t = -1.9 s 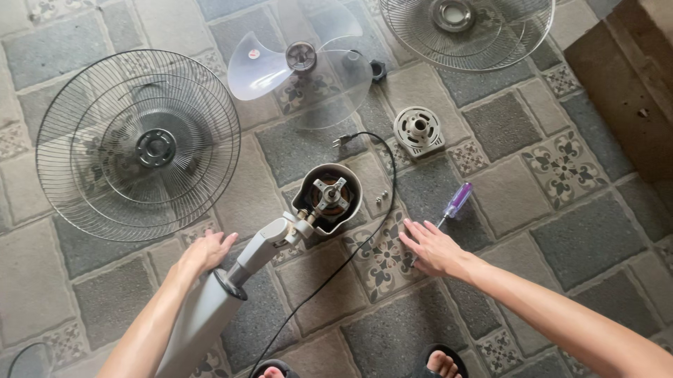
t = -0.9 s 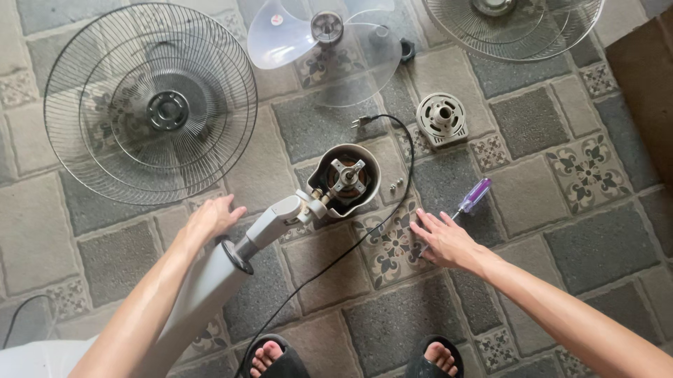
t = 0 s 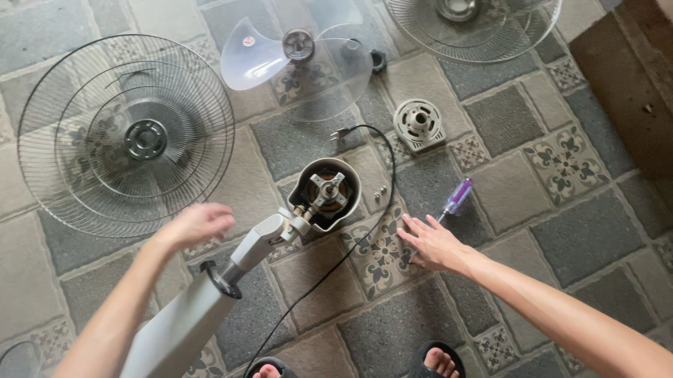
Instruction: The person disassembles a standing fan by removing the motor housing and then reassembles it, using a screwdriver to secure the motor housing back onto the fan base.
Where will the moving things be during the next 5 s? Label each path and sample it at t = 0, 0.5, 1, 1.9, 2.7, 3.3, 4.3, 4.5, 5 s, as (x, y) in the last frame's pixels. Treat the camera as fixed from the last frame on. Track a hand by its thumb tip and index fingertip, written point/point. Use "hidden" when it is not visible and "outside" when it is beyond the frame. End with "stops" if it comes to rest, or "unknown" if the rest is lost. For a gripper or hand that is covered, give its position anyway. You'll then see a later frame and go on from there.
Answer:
round grey slotted motor cover: (419, 123) (419, 123) (419, 123) (419, 123) (412, 122) (371, 118) (344, 179) (339, 187) (334, 193)
left hand: (227, 213)/(224, 204) (244, 232)/(241, 219) (229, 237)/(224, 223) (229, 236)/(224, 221) (219, 241)/(217, 223) (218, 229)/(218, 213) (320, 188)/(311, 171) (319, 196)/(305, 178) (308, 192)/(295, 183)
right hand: (416, 260)/(400, 228) (420, 259)/(402, 229) (423, 258)/(404, 228) (416, 244)/(405, 225) (405, 129)/(423, 117) (385, 133)/(381, 110) (374, 172)/(371, 151) (366, 185)/(365, 157) (358, 193)/(360, 165)

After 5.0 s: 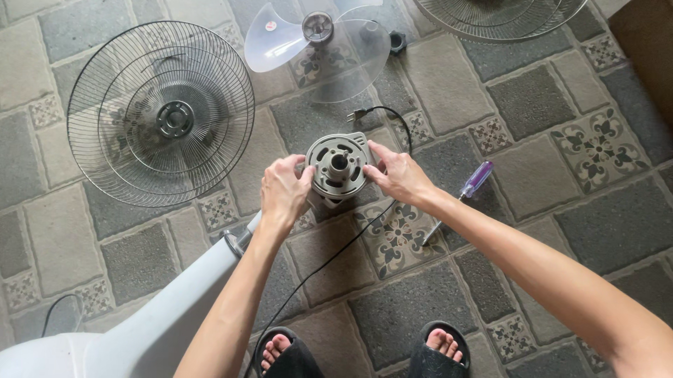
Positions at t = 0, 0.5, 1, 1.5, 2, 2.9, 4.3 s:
left hand: (312, 164)/(301, 155) (327, 123)/(321, 141) (325, 127)/(320, 149) (324, 127)/(319, 150) (335, 124)/(322, 142) (345, 124)/(328, 142) (324, 129)/(317, 150)
right hand: (365, 167)/(370, 140) (380, 151)/(377, 160) (377, 157)/(376, 157) (378, 156)/(375, 155) (382, 186)/(378, 199) (348, 192)/(345, 209) (364, 135)/(361, 135)

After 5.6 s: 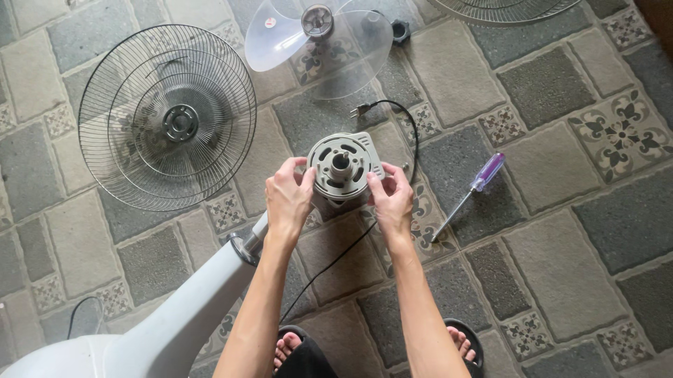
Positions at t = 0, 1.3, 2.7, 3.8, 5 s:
left hand: (311, 168)/(305, 159) (313, 132)/(307, 148) (344, 197)/(358, 210) (343, 128)/(327, 137) (334, 129)/(323, 143)
right hand: (371, 175)/(377, 167) (370, 168)/(374, 166) (345, 133)/(337, 126) (370, 191)/(380, 172) (364, 184)/(377, 162)

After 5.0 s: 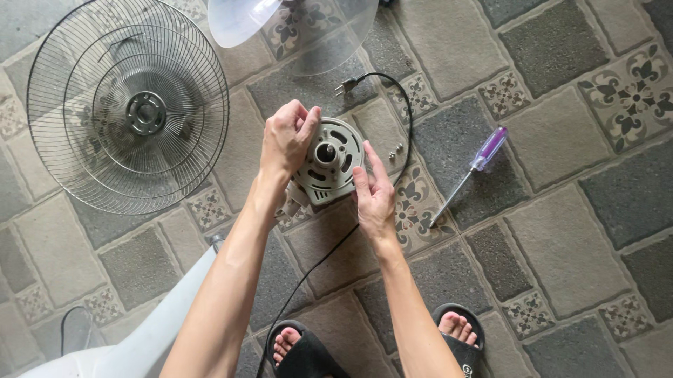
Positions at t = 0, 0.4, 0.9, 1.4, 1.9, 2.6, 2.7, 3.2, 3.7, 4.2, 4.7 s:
left hand: (317, 109)/(306, 125) (316, 111)/(307, 127) (300, 122)/(294, 143) (297, 159)/(288, 178) (311, 109)/(298, 127) (315, 106)/(301, 124) (314, 106)/(300, 125) (305, 113)/(293, 129) (300, 156)/(283, 166) (316, 108)/(297, 122) (318, 112)/(300, 127)
right hand: (355, 169)/(368, 142) (357, 170)/(369, 146) (366, 163)/(385, 142) (349, 125)/(350, 102) (371, 161)/(385, 151) (344, 177)/(368, 163) (344, 177)/(368, 163) (353, 162)/(374, 138) (352, 139)/(351, 121) (354, 163)/(377, 147) (354, 176)/(368, 159)

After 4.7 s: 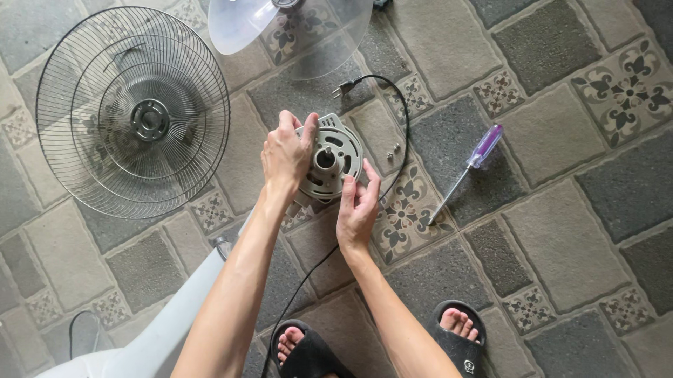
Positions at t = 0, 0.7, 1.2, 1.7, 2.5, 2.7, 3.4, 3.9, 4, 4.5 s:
round grey slotted motor cover: (326, 161) (324, 162) (325, 164) (326, 162) (325, 164) (327, 158) (320, 160) (338, 155) (338, 152) (330, 150)
left hand: (314, 116)/(297, 132) (312, 118)/(297, 133) (313, 118)/(297, 134) (311, 116)/(297, 133) (285, 142)/(275, 143) (323, 193)/(328, 202) (276, 150)/(281, 153) (295, 144)/(296, 145) (296, 161)/(296, 162) (313, 179)/(315, 186)
right hand: (350, 178)/(365, 161) (350, 178)/(365, 160) (351, 179)/(365, 161) (351, 176)/(365, 157) (358, 135)/(360, 121) (334, 118)/(328, 108) (371, 135)/(372, 124) (366, 166)/(374, 147) (370, 147)/(371, 128) (346, 119)/(339, 109)

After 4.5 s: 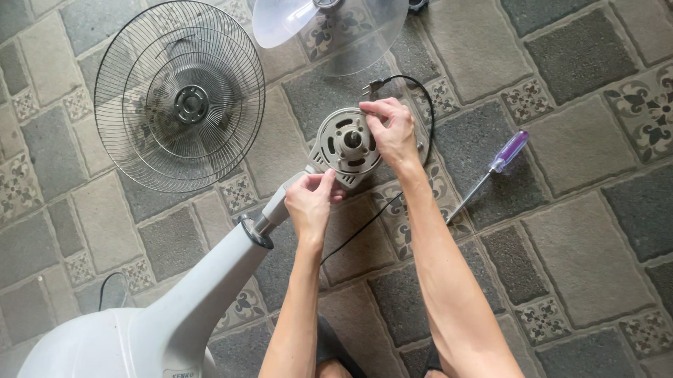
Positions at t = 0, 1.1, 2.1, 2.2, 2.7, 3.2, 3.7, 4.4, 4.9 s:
left hand: (331, 170)/(332, 178) (327, 169)/(329, 178) (318, 146)/(313, 146) (319, 146)/(314, 146) (322, 143)/(318, 141) (339, 120)/(338, 118) (336, 122)/(337, 120) (339, 123)/(339, 122) (326, 152)/(327, 144)
right hand: (369, 114)/(362, 104) (372, 122)/(367, 108) (371, 118)/(366, 109) (371, 118)/(366, 109) (395, 134)/(394, 129) (368, 170)/(380, 167) (364, 170)/(389, 147) (365, 174)/(383, 162) (351, 185)/(377, 171)

